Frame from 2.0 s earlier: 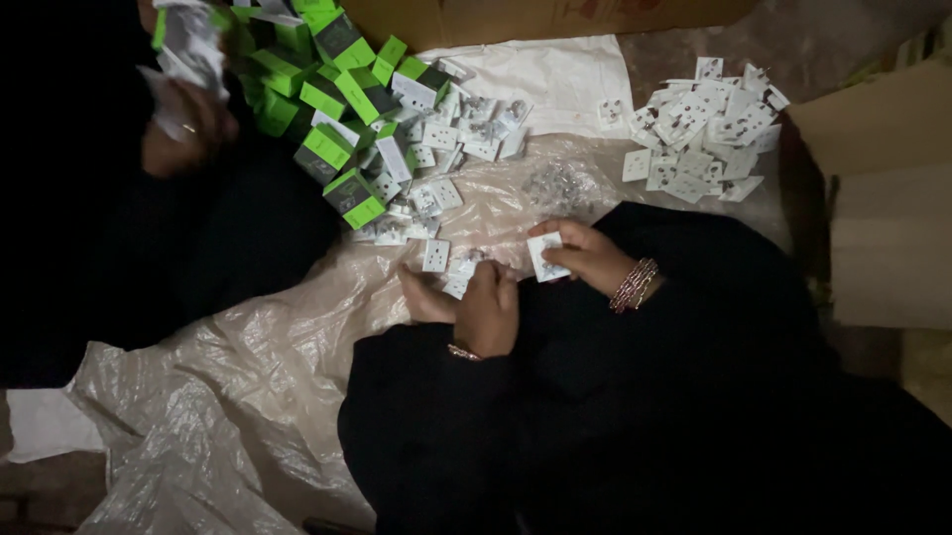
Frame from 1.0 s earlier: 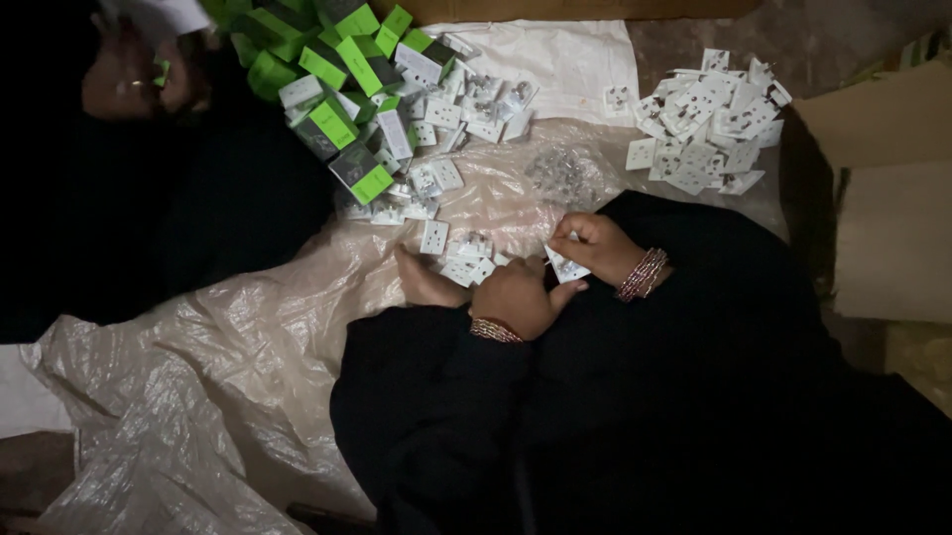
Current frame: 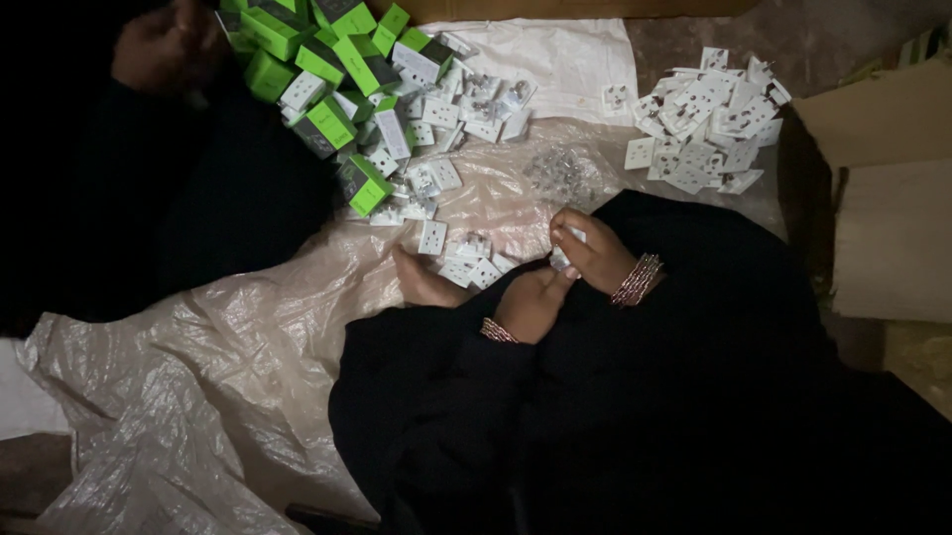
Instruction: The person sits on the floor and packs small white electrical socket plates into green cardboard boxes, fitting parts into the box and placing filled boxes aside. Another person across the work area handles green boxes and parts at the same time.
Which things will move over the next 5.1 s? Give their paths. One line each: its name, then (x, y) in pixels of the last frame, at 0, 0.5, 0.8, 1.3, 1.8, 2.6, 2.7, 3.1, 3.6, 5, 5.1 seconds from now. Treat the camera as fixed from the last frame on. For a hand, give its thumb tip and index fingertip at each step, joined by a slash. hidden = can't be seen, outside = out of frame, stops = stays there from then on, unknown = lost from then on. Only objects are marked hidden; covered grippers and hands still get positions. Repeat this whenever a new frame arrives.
white socket plate: (565, 251) (576, 244) (569, 260) (569, 264) (556, 262) (557, 270) (560, 271) (569, 263) (562, 255) (565, 235) (564, 235)
small screwdriver: (546, 256) (550, 252) (548, 257) hidden hidden hidden hidden hidden hidden (481, 253) (497, 247)
left hand: (573, 268)/(561, 301) (541, 263)/(542, 255) (589, 284)/(541, 265) (581, 281)/(550, 286) (568, 276)/(540, 288) (571, 280)/(552, 293) (569, 279)/(552, 290) (567, 285)/(563, 291) (553, 264)/(540, 241) (501, 248)/(492, 252) (514, 241)/(504, 229)
right hand: (555, 233)/(554, 239) (569, 203)/(558, 226) (554, 221)/(550, 247) (543, 220)/(549, 247) (549, 241)/(545, 265) (544, 247)/(529, 282) (544, 248)/(534, 286) (560, 223)/(544, 275) (551, 215)/(540, 247) (559, 199)/(543, 232) (562, 198)/(546, 233)

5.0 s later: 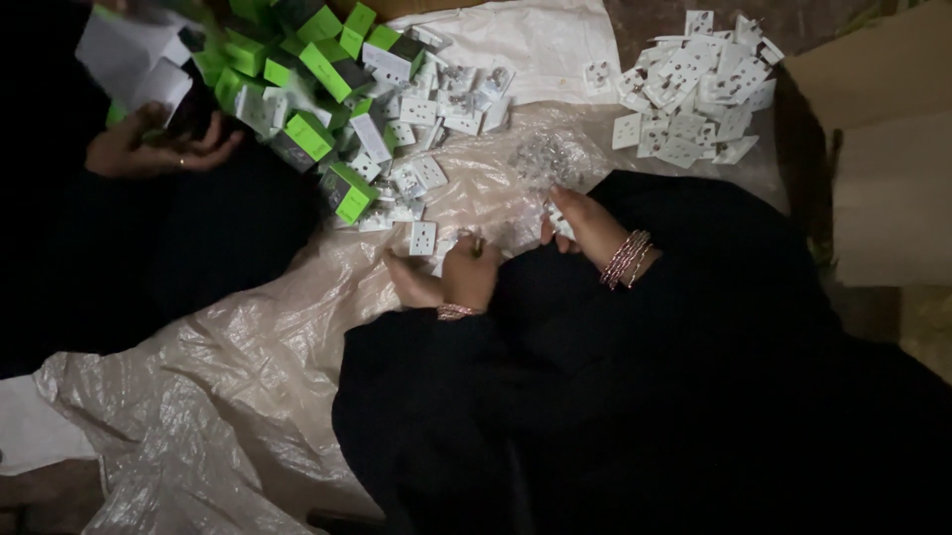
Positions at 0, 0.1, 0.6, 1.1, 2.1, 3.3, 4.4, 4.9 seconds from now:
white socket plate: (559, 220) (559, 221) (545, 243) (536, 250) (527, 243) (572, 158) hidden hidden
small screwdriver: (478, 245) (492, 239) (499, 250) (493, 248) (485, 244) (439, 243) hidden hidden
left hand: (497, 238)/(489, 244) (509, 231)/(499, 220) (519, 235)/(519, 235) (508, 240)/(501, 231) (509, 230)/(508, 243) (456, 221)/(460, 233) (504, 239)/(510, 245) (522, 230)/(520, 241)
right hand: (550, 184)/(538, 219) (553, 183)/(541, 220) (519, 232)/(516, 238) (528, 262)/(516, 261) (522, 259)/(508, 221) (591, 146)/(589, 145) (576, 199)/(570, 203) unknown

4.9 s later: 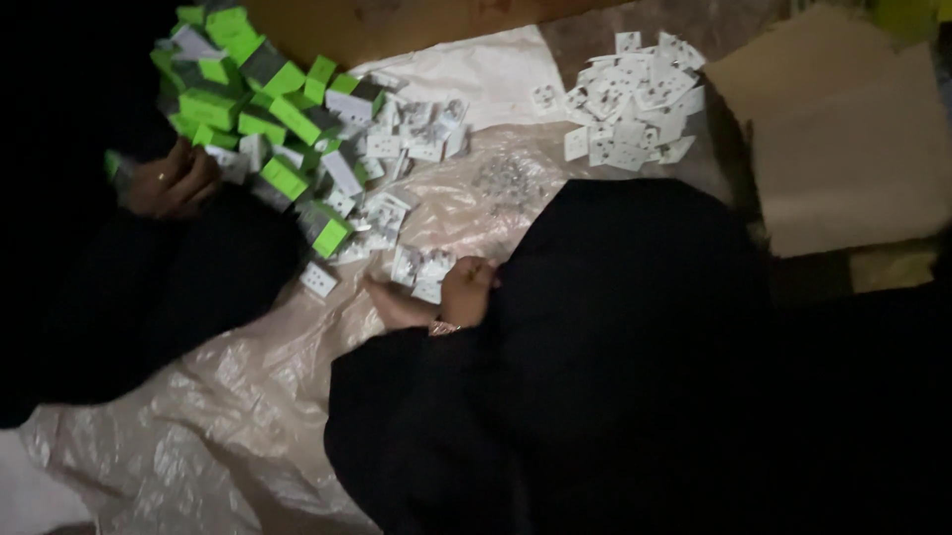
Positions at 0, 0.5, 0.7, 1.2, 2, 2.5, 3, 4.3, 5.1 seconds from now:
left hand: (496, 249)/(497, 261) (416, 257)/(413, 260) (439, 261)/(433, 259) (460, 257)/(445, 247) (521, 269)/(503, 246) (512, 282)/(492, 274) (550, 282)/(499, 279) (535, 269)/(529, 303) (558, 286)/(508, 271)

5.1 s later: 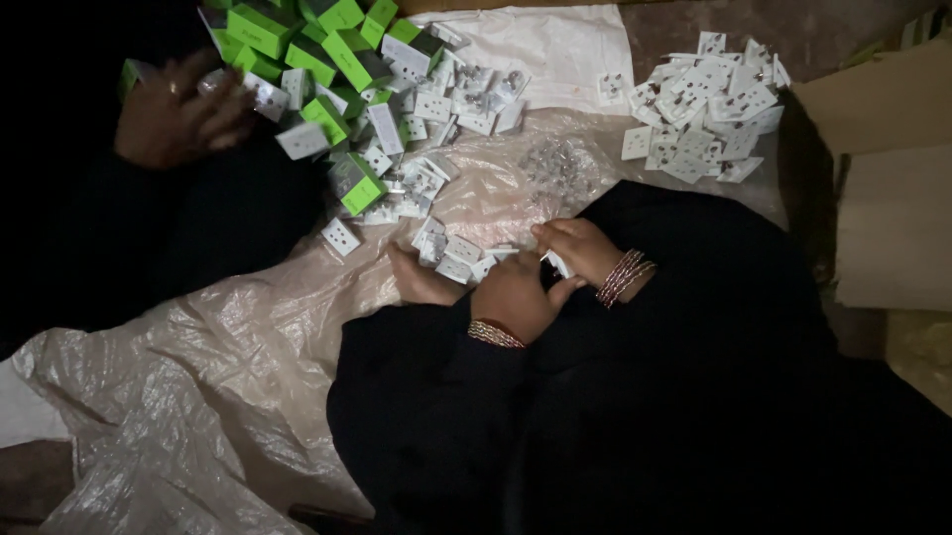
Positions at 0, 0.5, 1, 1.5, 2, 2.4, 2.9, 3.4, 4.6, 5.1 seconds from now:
white socket plate: (556, 263) (549, 254) (545, 260) (549, 268) (549, 272) (532, 256) (532, 268) (540, 284) (543, 264) (551, 263)
left hand: (582, 284)/(531, 258) (567, 270)/(542, 288) (561, 271)/(535, 282) (549, 269)/(541, 288) (554, 272)/(548, 293) (531, 261)/(527, 277) (541, 269)/(515, 257) (548, 284)/(540, 262) (534, 263)/(522, 248) (533, 268)/(532, 258)
right hand: (536, 226)/(540, 250) (534, 222)/(528, 238) (541, 228)/(526, 250) (528, 247)/(517, 267) (528, 241)/(531, 284) (529, 269)/(511, 249) (533, 290)/(511, 273) (544, 320)/(555, 323) (532, 250)/(511, 260) (531, 234)/(531, 270)

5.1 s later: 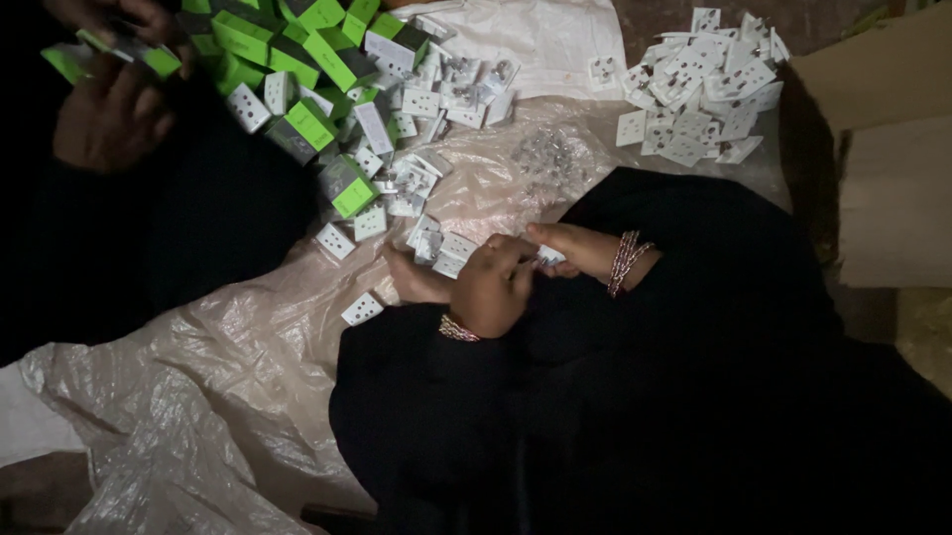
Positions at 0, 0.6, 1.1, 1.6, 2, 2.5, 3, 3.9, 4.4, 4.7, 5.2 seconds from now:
white socket plate: (550, 254) (559, 216) (548, 226) (547, 226) (546, 225) (546, 223) (573, 195) (533, 233) (531, 228) (533, 225) (523, 240)
small screwdriver: (519, 266) (522, 259) (524, 254) (514, 248) (521, 244) (519, 247) (493, 231) (464, 227) (499, 239) (492, 233) (481, 236)
left hand: (531, 261)/(530, 250) (562, 271)/(554, 266) (538, 254)/(529, 236) (534, 246)/(524, 247) (539, 252)/(535, 237) (531, 243)/(526, 228) (527, 225)/(516, 192) (480, 220)/(481, 220) (530, 227)/(516, 209) (513, 223)/(507, 224) (502, 221)/(505, 222)
right hand: (529, 225)/(531, 262) (562, 179)/(539, 213) (541, 202)/(524, 227) (536, 205)/(519, 221) (540, 202)/(518, 219) (550, 194)/(522, 216) (582, 163)/(553, 176) (530, 242)/(527, 220) (524, 249)/(517, 214) (525, 245)/(518, 217) (520, 255)/(510, 233)

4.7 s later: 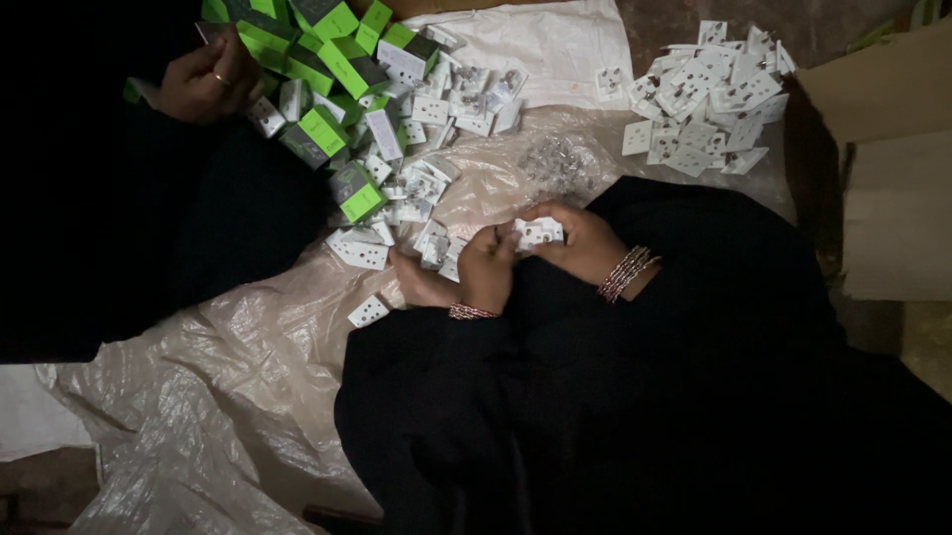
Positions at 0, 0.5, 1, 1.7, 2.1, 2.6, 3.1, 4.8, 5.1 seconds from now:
white socket plate: (538, 232) (528, 246) (537, 237) (548, 229) (548, 260) (629, 168) hidden (741, 165) (741, 165)
left hand: (519, 230)/(513, 230) (508, 228)/(511, 228) (515, 220)/(521, 217) (530, 243)/(525, 240) (492, 237)/(485, 223) (458, 234)/(458, 239) (464, 248)/(465, 246) (477, 238)/(472, 232) (462, 246)/(458, 238)
right hand: (531, 252)/(524, 224) (526, 261)/(516, 240) (528, 252)/(524, 230) (553, 230)/(542, 198) (545, 257)/(521, 225) (629, 173)/(624, 132) (587, 175)/(602, 137) (847, 161)/(874, 123) (609, 212)/(614, 165)

